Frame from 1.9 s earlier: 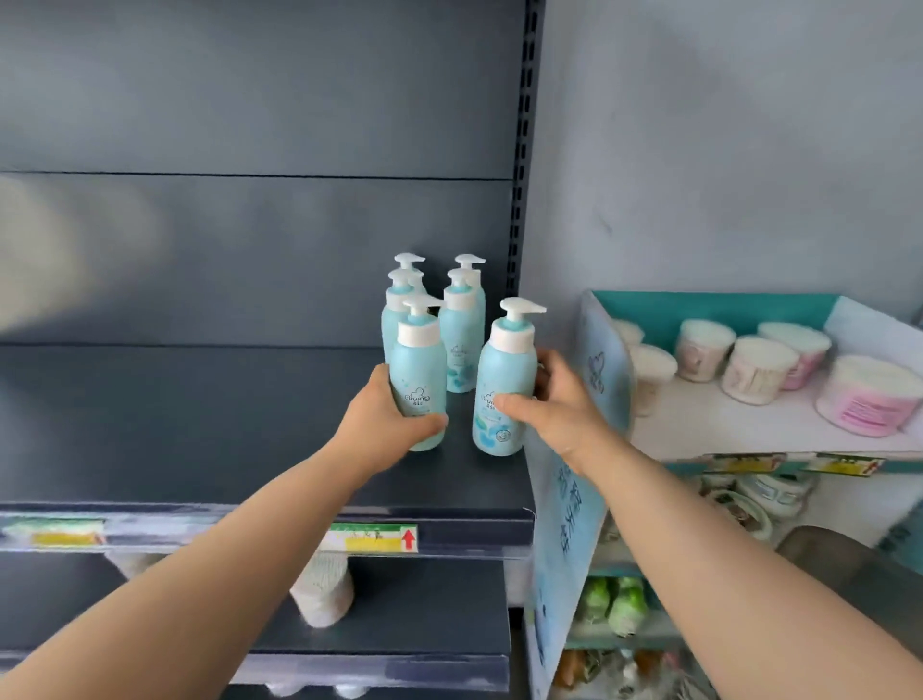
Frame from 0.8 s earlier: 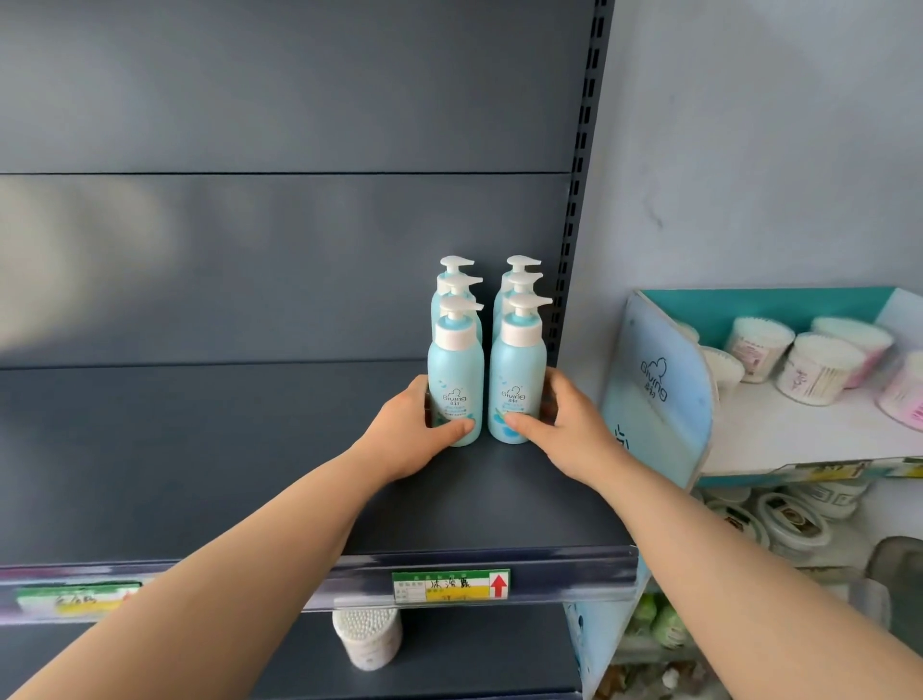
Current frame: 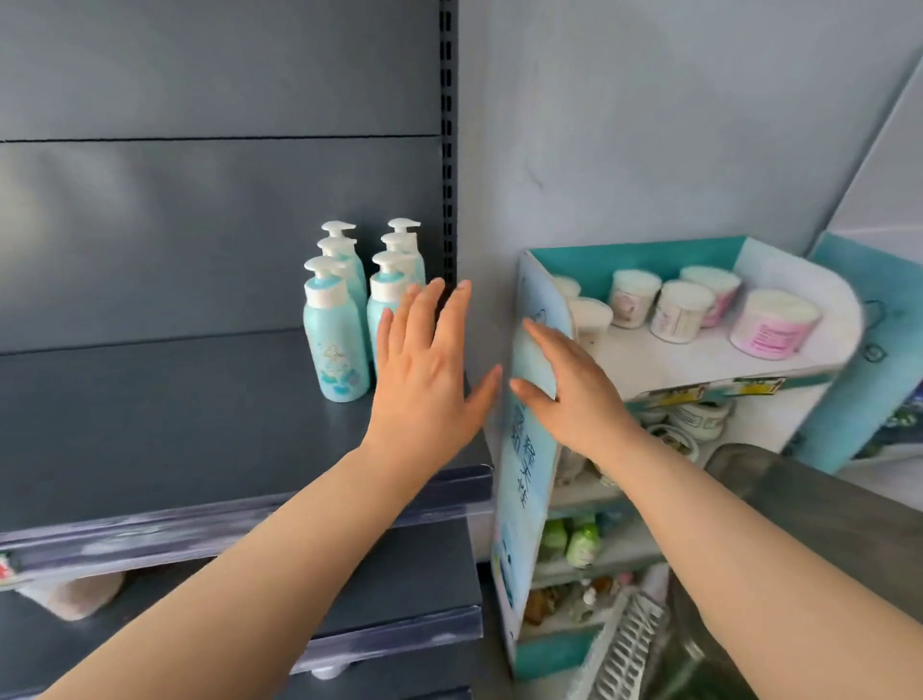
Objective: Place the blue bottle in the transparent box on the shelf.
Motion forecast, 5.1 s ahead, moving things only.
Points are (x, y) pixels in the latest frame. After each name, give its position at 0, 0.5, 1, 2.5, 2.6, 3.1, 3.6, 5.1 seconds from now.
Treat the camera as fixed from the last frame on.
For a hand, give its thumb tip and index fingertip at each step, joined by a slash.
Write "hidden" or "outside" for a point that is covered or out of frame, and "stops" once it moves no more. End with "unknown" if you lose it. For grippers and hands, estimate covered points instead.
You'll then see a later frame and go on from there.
blue pump bottle: hidden (766, 584) (752, 574) (793, 477) (770, 449) (460, 366) (315, 379) (323, 369)
blue pump bottle: hidden outside hidden (883, 567) (884, 524) (608, 392) (404, 372) (403, 378)
left hand: (496, 365)/(459, 290) (772, 533)/(771, 462) (725, 498)/(733, 463) (777, 489)/(736, 437) (755, 464)/(715, 414) (479, 386)/(438, 339) (349, 396)/(301, 351) (425, 408)/(403, 340)
right hand: (512, 376)/(526, 315) (820, 529)/(826, 467) (708, 594)/(697, 530) (845, 570)/(858, 519) (849, 533)/(851, 471) (608, 412)/(589, 334) (413, 393)/(407, 328) (474, 407)/(501, 339)

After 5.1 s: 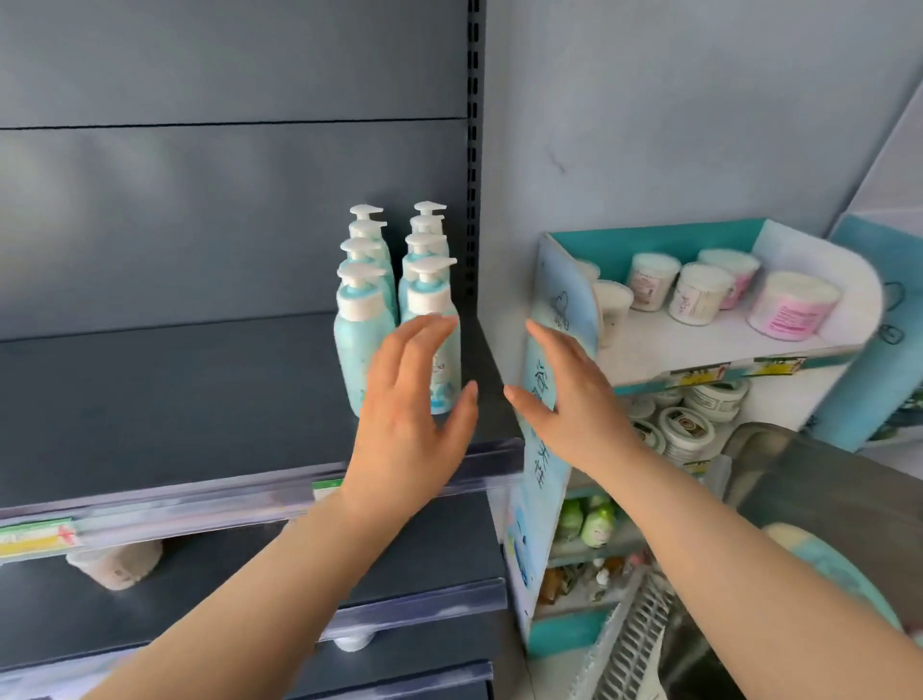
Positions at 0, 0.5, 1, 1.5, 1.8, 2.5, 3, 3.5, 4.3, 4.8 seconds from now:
blue bottle with cream cap: (872, 595) (872, 595) (822, 575) (847, 532) (791, 470) (684, 470) (505, 448) (67, 419) (157, 340) (255, 287)
blue bottle with cream cap: (791, 635) (791, 635) (791, 635) (791, 635) (791, 635) (809, 605) (701, 467) (134, 427) (159, 373) (198, 335)
left hand: (466, 379)/(445, 314) (820, 542)/(840, 483) (798, 512)/(819, 467) (849, 546)/(796, 492) (852, 479)/(786, 471) (714, 488)/(681, 461) (542, 479)/(511, 426) (102, 448)/(81, 396) (163, 358)/(160, 319) (259, 309)/(252, 288)
right hand: (506, 382)/(530, 317) (905, 566)/outside (831, 603)/(839, 539) (827, 550)/(857, 515) (853, 521)/(833, 470) (774, 597)/(769, 541) (648, 438)/(683, 359) (135, 393)/(186, 313) (154, 374)/(154, 298) (171, 381)/(263, 285)

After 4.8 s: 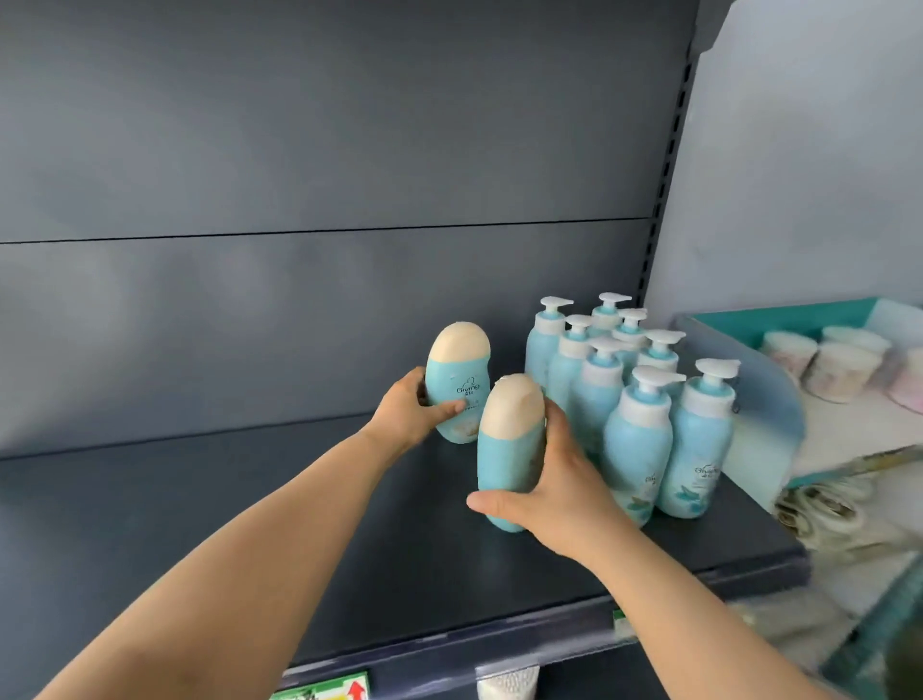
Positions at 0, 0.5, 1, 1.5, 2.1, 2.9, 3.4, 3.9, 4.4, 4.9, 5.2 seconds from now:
blue bottle with cream cap: (459, 381) (482, 358) (480, 329) stops
blue bottle with cream cap: (511, 450) (504, 433) (494, 404) (492, 384) (496, 376) stops
left hand: (466, 404)/(448, 381) (479, 393)/(463, 377) (488, 428)/(478, 391) (482, 405)/(472, 374) (666, 516)/(657, 443) outside outside outside outside outside outside
right hand: (465, 499)/(526, 389) (468, 494)/(525, 420) (500, 468)/(539, 399) (493, 504)/(519, 431) (687, 589)/(690, 509) outside outside outside outside outside outside

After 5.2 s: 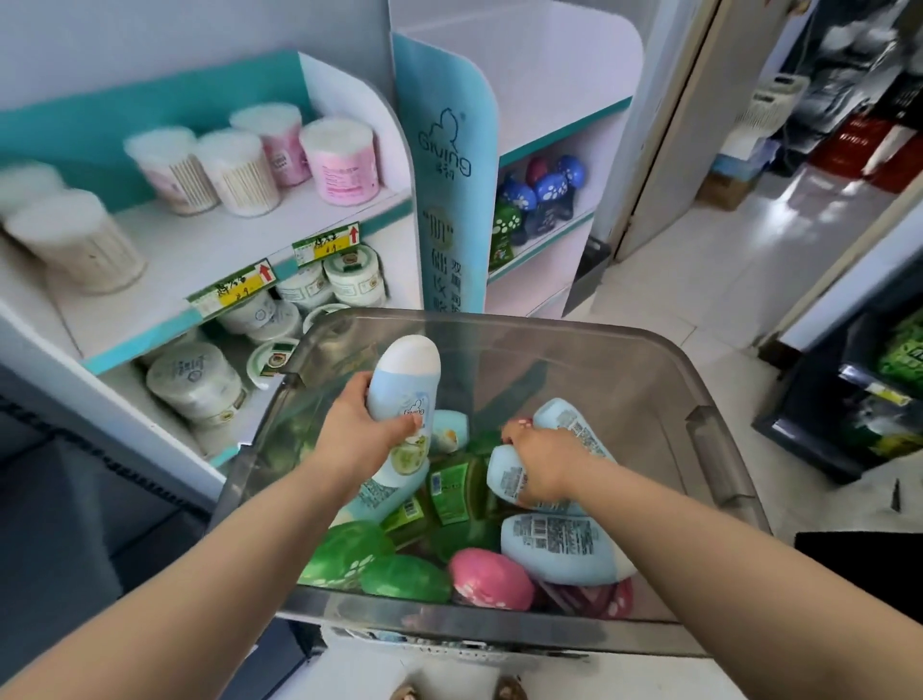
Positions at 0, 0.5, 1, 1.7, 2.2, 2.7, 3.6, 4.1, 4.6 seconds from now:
blue bottle with white cap and green label: (401, 410) (389, 410) (132, 550) hidden hidden hidden outside hidden hidden
blue bottle with white cap and green label: (522, 478) (448, 389) (233, 514) outside hidden hidden outside outside outside
left hand: (419, 417)/(391, 380) (399, 383)/(390, 370) (142, 475)/(222, 421) unknown
right hand: (520, 497)/(509, 443) (468, 425)/(467, 384) (345, 522)/(222, 511) unknown

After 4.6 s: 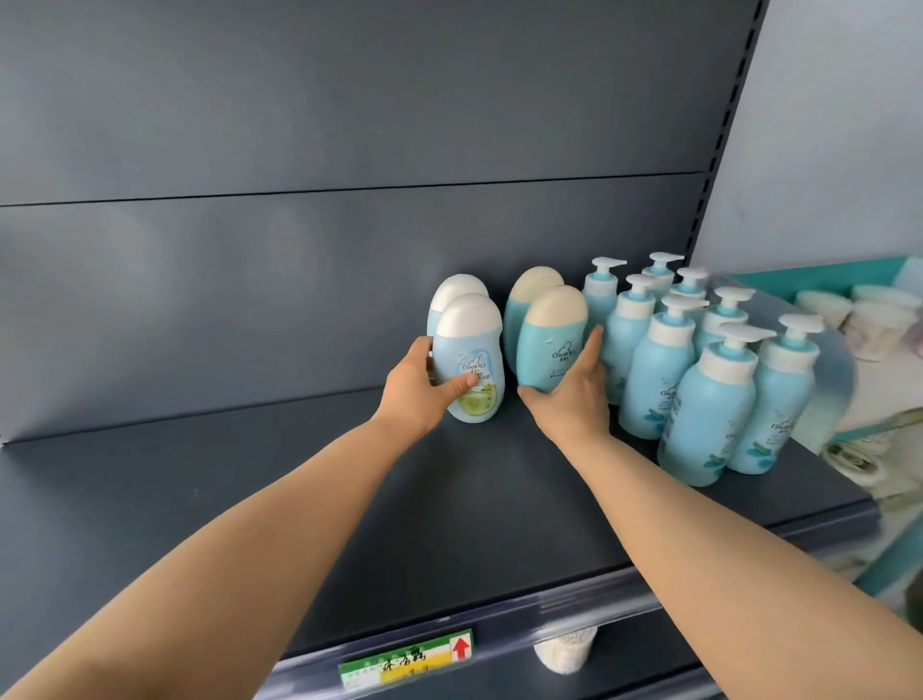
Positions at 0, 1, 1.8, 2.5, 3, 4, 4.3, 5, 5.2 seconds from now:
left hand: (477, 373)/(450, 350) (528, 405)/(504, 331) outside outside outside outside outside outside outside
right hand: (520, 386)/(600, 326) (574, 435)/(591, 374) outside outside outside outside outside outside outside

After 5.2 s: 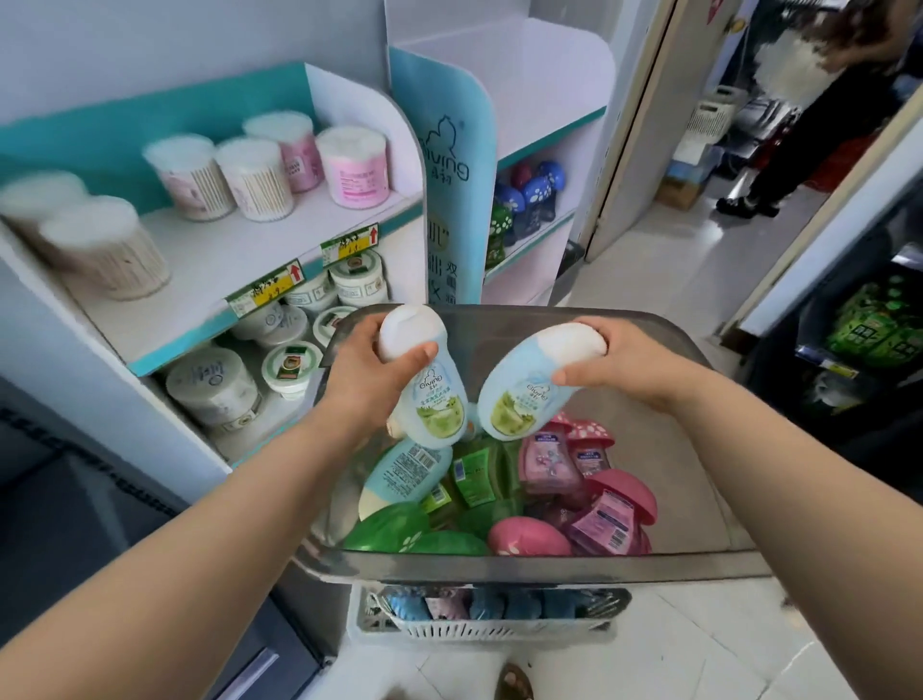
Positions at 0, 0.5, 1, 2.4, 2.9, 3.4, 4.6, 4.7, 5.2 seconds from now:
blue bottle with white cap and green label: (424, 377) (243, 435) hidden hidden hidden outside hidden hidden hidden
blue bottle with white cap and green label: (538, 381) (385, 376) outside hidden hidden hidden hidden hidden hidden
left hand: (433, 343)/(404, 319) (253, 383)/(215, 329) unknown
right hand: (554, 384)/(551, 350) (391, 336)/(390, 291) outside unknown

